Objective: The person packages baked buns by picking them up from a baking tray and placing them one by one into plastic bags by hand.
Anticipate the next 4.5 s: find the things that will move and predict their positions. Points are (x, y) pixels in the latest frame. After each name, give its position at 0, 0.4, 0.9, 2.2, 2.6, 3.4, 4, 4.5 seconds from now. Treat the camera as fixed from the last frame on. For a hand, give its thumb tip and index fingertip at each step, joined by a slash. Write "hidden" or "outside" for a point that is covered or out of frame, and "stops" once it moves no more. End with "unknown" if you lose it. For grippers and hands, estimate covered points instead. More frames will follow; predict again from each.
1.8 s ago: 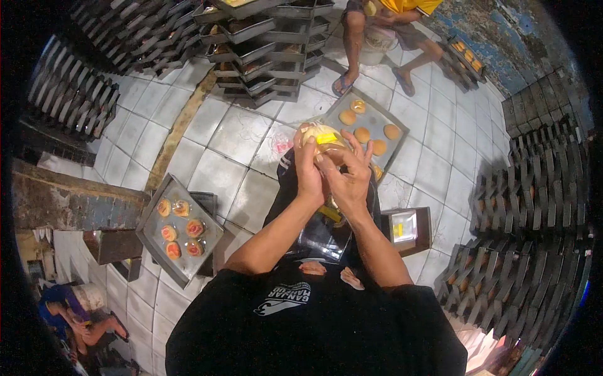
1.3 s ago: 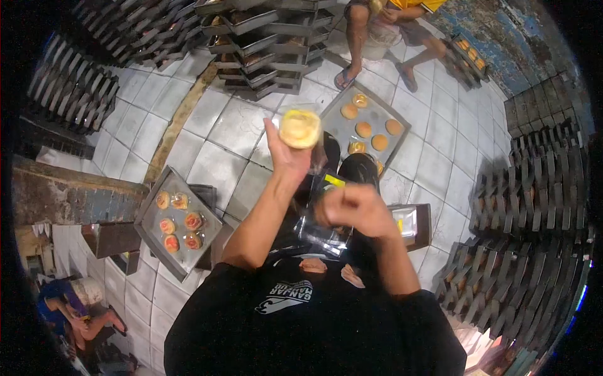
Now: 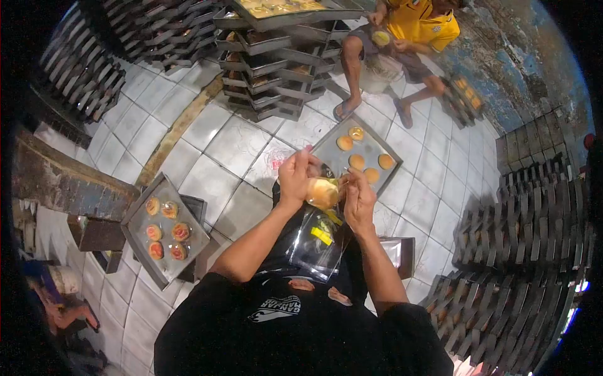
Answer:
bun in clear plastic bag: (322, 193) (323, 190) (305, 196) (333, 162) stops
round golden bun: (371, 175) (371, 175) (371, 175) (371, 175) (371, 175) (382, 166) (364, 194) (323, 176)
clear bag with yellow label: (317, 240) (317, 240) (317, 240) (338, 143) (316, 153) (329, 145) (352, 161) (329, 165)
left hand: (307, 153)/(317, 163) (315, 149)/(324, 158) (287, 194)/(290, 202) (319, 165)/(321, 175) (312, 166)/(311, 172) (312, 159)/(314, 161) (351, 166)/(356, 171) (312, 162)/(325, 157)
right hand: (347, 181)/(345, 177) (359, 167)/(354, 179) (332, 210)/(331, 225) (374, 207)/(371, 207) (371, 186)/(372, 184) (386, 168)/(384, 167) (361, 210)/(370, 192) (328, 205)/(329, 177)

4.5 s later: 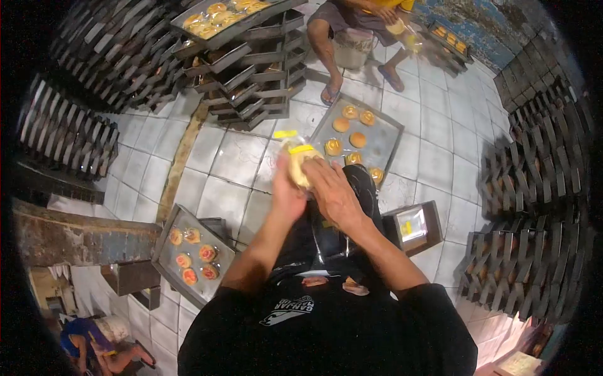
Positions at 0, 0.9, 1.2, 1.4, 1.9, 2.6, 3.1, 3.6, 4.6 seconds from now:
round golden bun: (301, 165) (300, 142) (287, 142) (306, 149) (314, 180) (316, 180) (378, 156) (386, 153) (386, 153)
clear bag with yellow label: (295, 153) (301, 145) (289, 144) (307, 153) (317, 183) (317, 179) (378, 156) (386, 153) (386, 153)
clear bag with yellow label: (334, 240) (334, 240) (334, 240) (334, 240) (334, 240) (334, 240) (340, 226) (336, 224) (279, 212)
left hand: (288, 155)/(302, 145) (267, 143)/(294, 134) (251, 143)/(280, 131) (267, 147)/(297, 141) (278, 152)/(301, 151) (287, 174)/(293, 179) (326, 207)/(321, 203) (317, 223)/(322, 228) (276, 174)/(272, 180)
right hand: (317, 192)/(309, 165) (303, 179)/(301, 169) (297, 255)/(300, 251) (294, 194)/(297, 192) (322, 172)/(325, 169) (330, 186)/(332, 192) (379, 173)/(387, 165) (366, 208)/(366, 207) (354, 141)/(357, 138)

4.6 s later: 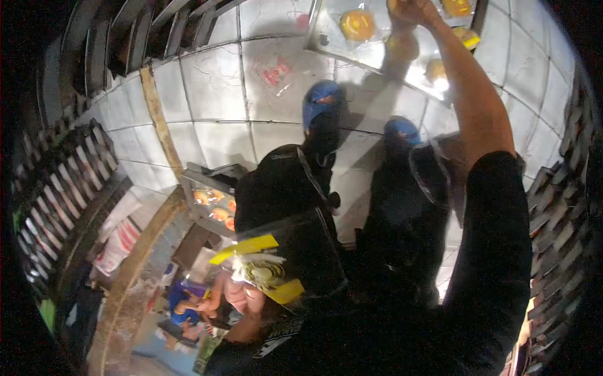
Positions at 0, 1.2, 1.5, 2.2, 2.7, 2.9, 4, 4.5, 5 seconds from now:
round golden bun: (401, 8) (333, 369) (298, 319) (250, 253) (286, 309) (310, 272) (431, 98) (463, 62) (463, 62)
clear bag with yellow label: (278, 263) (292, 316) (268, 321) (246, 302) (286, 308) (310, 271) (431, 96) (463, 62) (463, 62)
left hand: (241, 271)/(243, 254) (277, 373)/(315, 366) (270, 364)/(286, 355) (208, 338)/(235, 336) (235, 348)/(258, 343) (239, 341)/(257, 328) (308, 296)/(286, 284) (307, 231)/(326, 206) (270, 194)/(291, 186)
right hand: (396, 7)/outside outside (319, 354)/(293, 371) (285, 375)/outside outside (296, 360)/(310, 349) (426, 250)/(475, 227) (443, 202)/(442, 168) (400, 226)/(402, 212)

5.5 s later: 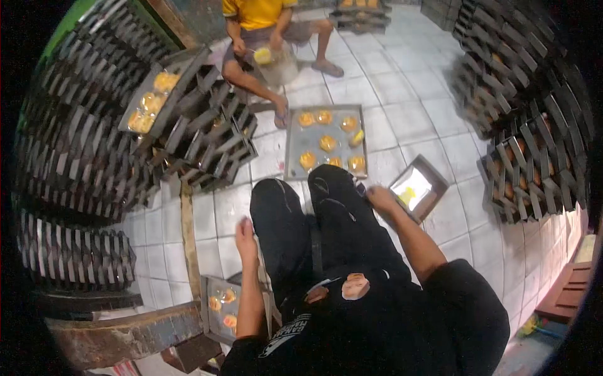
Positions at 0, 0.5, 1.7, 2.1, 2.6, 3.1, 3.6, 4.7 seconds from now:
stack of clear plastic bags: (412, 189) (412, 189) (412, 189) (412, 189) (415, 184) (413, 189) (410, 192) (301, 248)
left hand: (250, 225)/(251, 221) (285, 191)/(281, 181) (285, 194)/(281, 189) (289, 203)/(288, 200) (292, 201)/(291, 199) (297, 197)/(295, 194) (289, 200)/(287, 197) (284, 246)/(281, 232)
right hand: (365, 195)/(368, 198) (348, 160)/(353, 156) (355, 202)/(351, 211) (392, 234)/(393, 237) (405, 187)/(403, 183) (407, 181)/(405, 178) (416, 184)/(414, 181) (306, 223)/(305, 212)

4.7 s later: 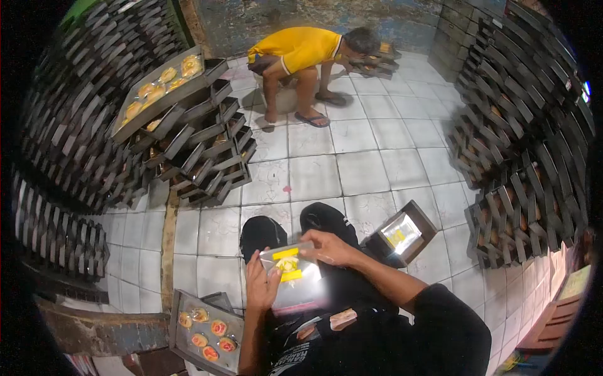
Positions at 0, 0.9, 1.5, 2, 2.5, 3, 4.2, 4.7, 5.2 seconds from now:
round golden bun: hidden hidden hidden (346, 182) (346, 182) (346, 182) (291, 218) (251, 218) (247, 213)
stack of clear plastic bags: (293, 277) (298, 279) (299, 281) (301, 278) stops
clear bag with yellow label: hidden hidden hidden hidden hidden (273, 243) (267, 197) (250, 214) (254, 214)
left hand: (276, 273)/(274, 260) (287, 269)/(287, 258) (287, 271)/(288, 260) (286, 271)/(285, 258) (285, 283)/(287, 270) (269, 258)/(274, 258) (261, 204)/(276, 201) (236, 226)/(248, 212) (217, 217)/(240, 201)
right hand: (301, 253)/(301, 243) (305, 254)/(300, 246) (305, 255)/(299, 247) (304, 254)/(298, 246) (311, 267)/(305, 245) (343, 208)/(341, 207) (304, 228)/(295, 216) (266, 241)/(248, 220) (261, 273)/(268, 267)

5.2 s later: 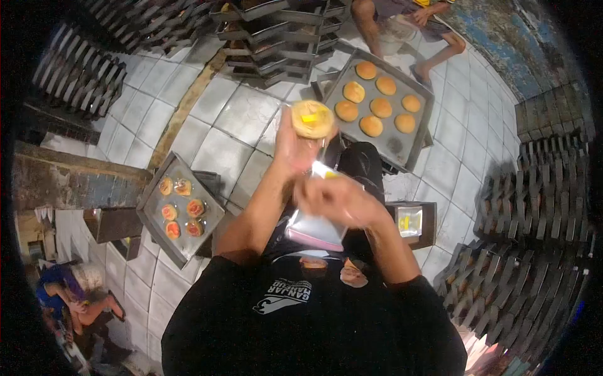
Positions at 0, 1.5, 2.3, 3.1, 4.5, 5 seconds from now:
round golden bun: (312, 118) (401, 137) (394, 139) (398, 146) stops
round golden bun: (347, 111) (347, 111) (347, 111) (358, 98) (293, 118) (324, 154)
clear bag with yellow label: (312, 122) (401, 137) (394, 139) (398, 146) stops
clear bag with yellow label: hidden hidden (338, 142) (302, 105) (294, 120) (325, 157)
left hand: (279, 105)/(313, 103) (323, 179)/(330, 158) (322, 161)/(328, 167) (293, 113)/(303, 116) (271, 109)/(302, 108) (308, 119)/(320, 125)
right hand: (311, 199)/(322, 197) (397, 180)/(404, 175) (401, 128)/(398, 134) (358, 102)/(360, 96) (337, 225)/(340, 213) (343, 131)/(347, 132)

